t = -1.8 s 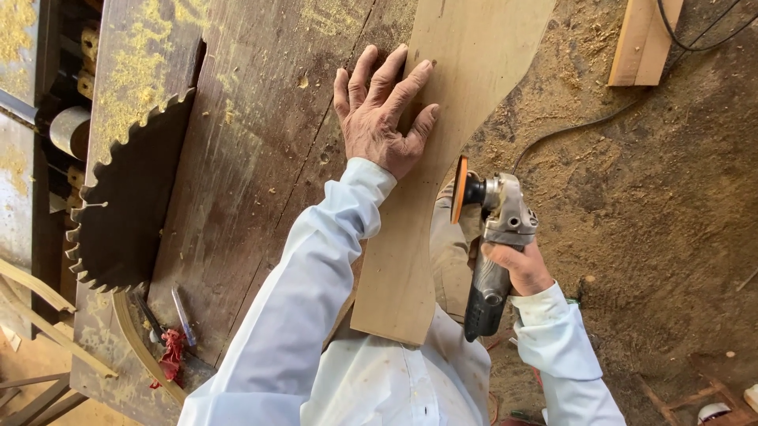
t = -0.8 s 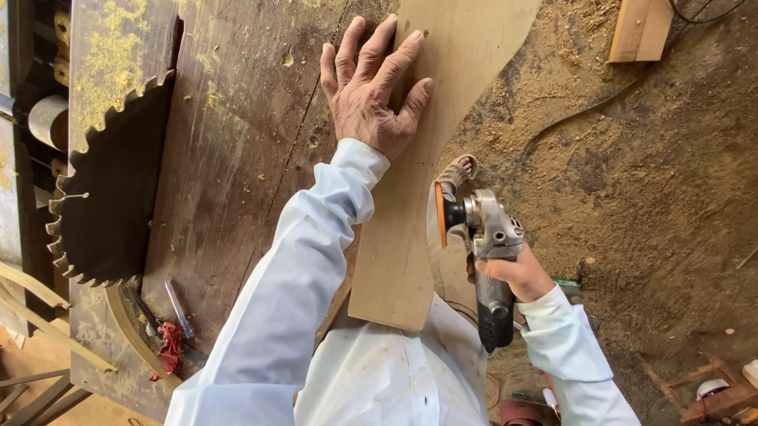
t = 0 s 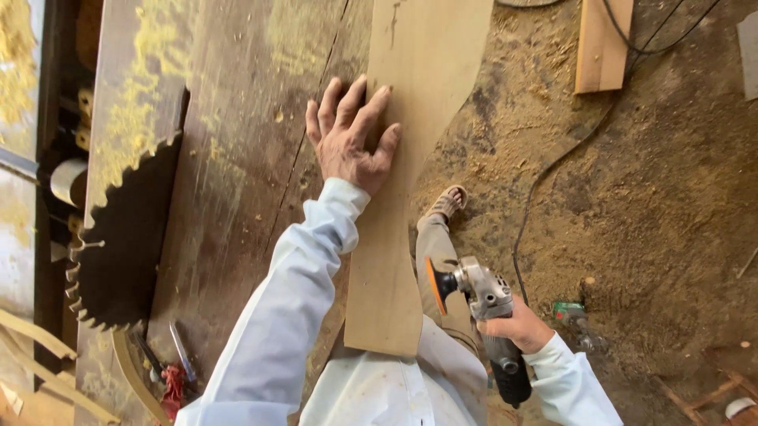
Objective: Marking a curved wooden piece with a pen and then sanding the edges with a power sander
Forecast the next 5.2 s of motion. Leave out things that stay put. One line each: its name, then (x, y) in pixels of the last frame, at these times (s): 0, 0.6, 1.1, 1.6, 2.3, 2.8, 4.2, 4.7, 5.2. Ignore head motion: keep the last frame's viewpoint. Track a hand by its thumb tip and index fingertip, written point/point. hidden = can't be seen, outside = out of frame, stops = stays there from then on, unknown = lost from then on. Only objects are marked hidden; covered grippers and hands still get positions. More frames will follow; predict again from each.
wide curved light wooden board: (409, 148) (411, 116) (416, 115) (398, 166) (415, 148) (414, 140) (416, 135) stops
corded power sander with orange disc: (491, 314) (512, 173) (548, 186) (552, 208) (478, 221) (480, 211) (496, 189) (512, 151) (503, 171)
left hand: (399, 128)/(387, 92) (404, 133)/(385, 89) (434, 162)/(383, 78) (407, 206)/(376, 125) (412, 85)/(401, 42) (412, 79)/(402, 38) stops
right hand: (477, 323)/(467, 276) (504, 154)/(500, 137) (539, 182)/(531, 181) (545, 195)/(531, 198) (469, 207)/(461, 210) (476, 198)/(462, 206) (492, 178)/(478, 187) (509, 128)/(485, 150) (501, 149)/(479, 168)

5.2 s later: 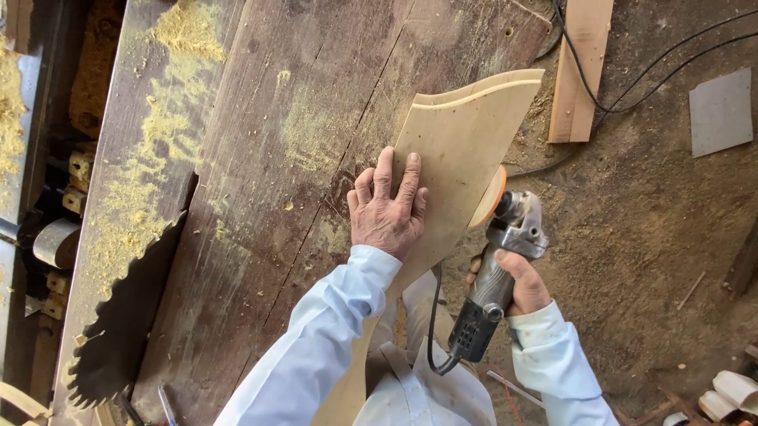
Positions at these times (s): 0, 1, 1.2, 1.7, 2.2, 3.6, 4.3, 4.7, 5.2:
corded power sander with orange disc: (497, 270) (532, 205) (542, 188) (535, 206) (517, 241) (468, 312) (488, 277) (508, 244) (532, 200)
right hand: (497, 251)/(475, 261) (532, 183)/(514, 189) (543, 160)/(523, 167) (537, 183)/(519, 190) (518, 220)/(501, 222) (468, 294)/(457, 300) (486, 259)/(475, 264) (507, 224)/(494, 231) (529, 177)/(515, 183)

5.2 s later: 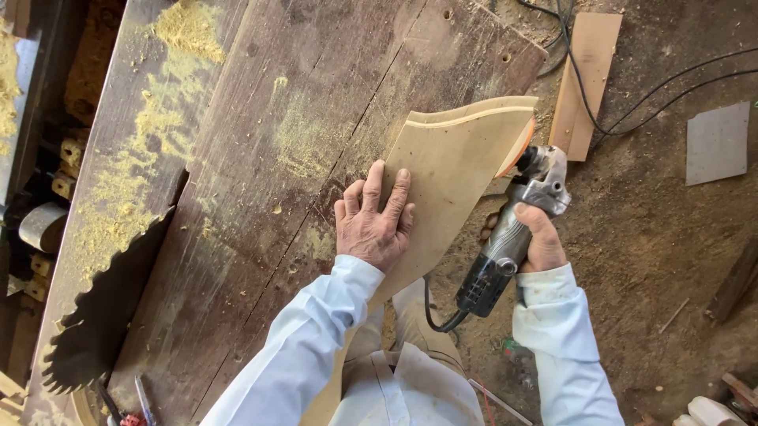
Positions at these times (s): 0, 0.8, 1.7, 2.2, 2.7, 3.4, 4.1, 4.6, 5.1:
wide curved light wooden board: (415, 254) (406, 260) (376, 271) (376, 265) (383, 252) (317, 302) (299, 311) (297, 303) (298, 314)
corded power sander with orange disc: (515, 227) (473, 291) outside (578, 403) (621, 407) (505, 398) (342, 394) (356, 370) (395, 347)
left hand: (410, 205)/(408, 173) (406, 208)/(402, 177) (365, 386)/(327, 351) (313, 368)/(311, 340) (334, 378)/(327, 336) outside outside stops
right hand: (514, 205)/(501, 209) (476, 273)/(457, 280) outside/(531, 406) (588, 408)/(571, 379) (625, 421)/(608, 375) outside/(512, 398) outside/(356, 388) (355, 417)/(379, 364) (389, 398)/(424, 349)

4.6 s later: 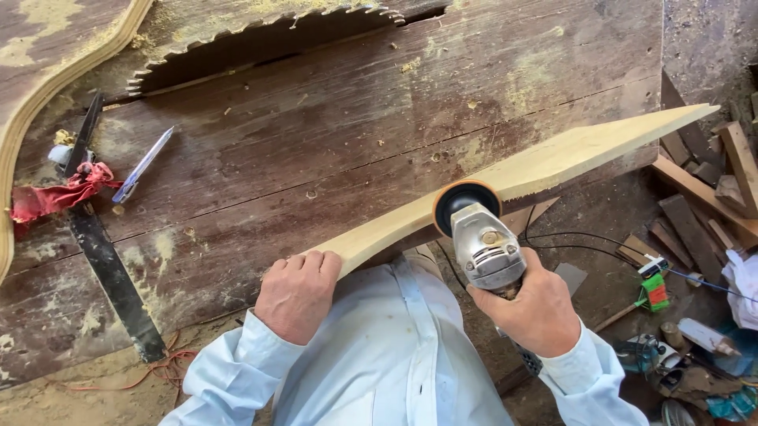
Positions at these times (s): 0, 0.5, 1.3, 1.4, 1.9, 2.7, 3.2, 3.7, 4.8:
wide curved light wooden board: (497, 180) (484, 188) (499, 178) (496, 173) (494, 185) (499, 175) (488, 187) (497, 180) (495, 185)
corded power sander with orange disc: (490, 258) (557, 253) (496, 256) (506, 254) (570, 249) (519, 257) (450, 264) (496, 255) (433, 276)
right hand: (474, 291)/(507, 263) (529, 285)/(572, 265) (478, 288)/(518, 265) (488, 288)/(529, 260) (543, 284)/(581, 255) (499, 295)/(528, 263) (445, 307)/(463, 274) (482, 291)/(520, 264) (432, 320)/(444, 279)

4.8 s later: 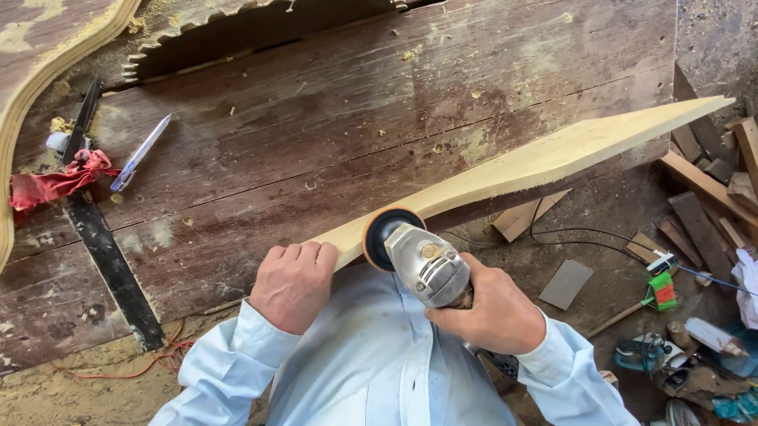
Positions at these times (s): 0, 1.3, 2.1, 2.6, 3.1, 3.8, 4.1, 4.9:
wide curved light wooden board: (497, 178) (498, 178) (469, 197) (471, 196) (499, 182) (489, 173) (477, 173) (474, 175)
corded power sander with orange disc: (432, 270) (601, 245) (668, 302) (652, 297) (640, 296) (503, 259) (526, 243) (530, 241)
left hand: (312, 255)/(319, 268) (317, 255)/(322, 266) (337, 256)/(359, 246) (337, 254)/(359, 245) (324, 277)/(346, 249) (320, 253)/(330, 256) (323, 253)/(330, 253) (321, 258)/(331, 247)
right hand: (430, 314)/(444, 273) (573, 279)/(623, 248) (652, 309)/(650, 286) (635, 309)/(637, 280) (605, 323)/(607, 309) (486, 295)/(519, 264) (502, 279)/(547, 257) (506, 278)/(551, 258)

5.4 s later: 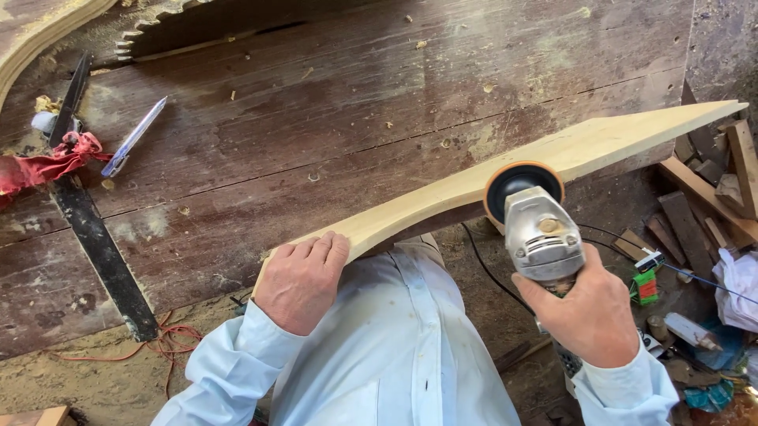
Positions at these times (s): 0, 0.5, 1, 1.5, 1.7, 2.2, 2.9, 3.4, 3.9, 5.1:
wide curved light wooden board: (483, 179) (502, 172) (491, 172) (496, 177) (502, 167) (503, 174) (506, 176) (510, 171) (510, 175) (511, 161)
corded power sander with orange disc: (545, 246) (495, 250) (538, 249) (571, 245) (516, 248) (592, 244) (616, 257) (557, 257) (637, 252) (521, 245)
right hand: (517, 281)/(562, 260) (480, 290)/(518, 258) (515, 284)/(558, 261) (542, 279)/(590, 257) (499, 286)/(539, 261) (561, 281)/(602, 255) (582, 285)/(602, 267) (532, 293)/(567, 271) (598, 281)/(624, 267) (505, 281)/(546, 252)

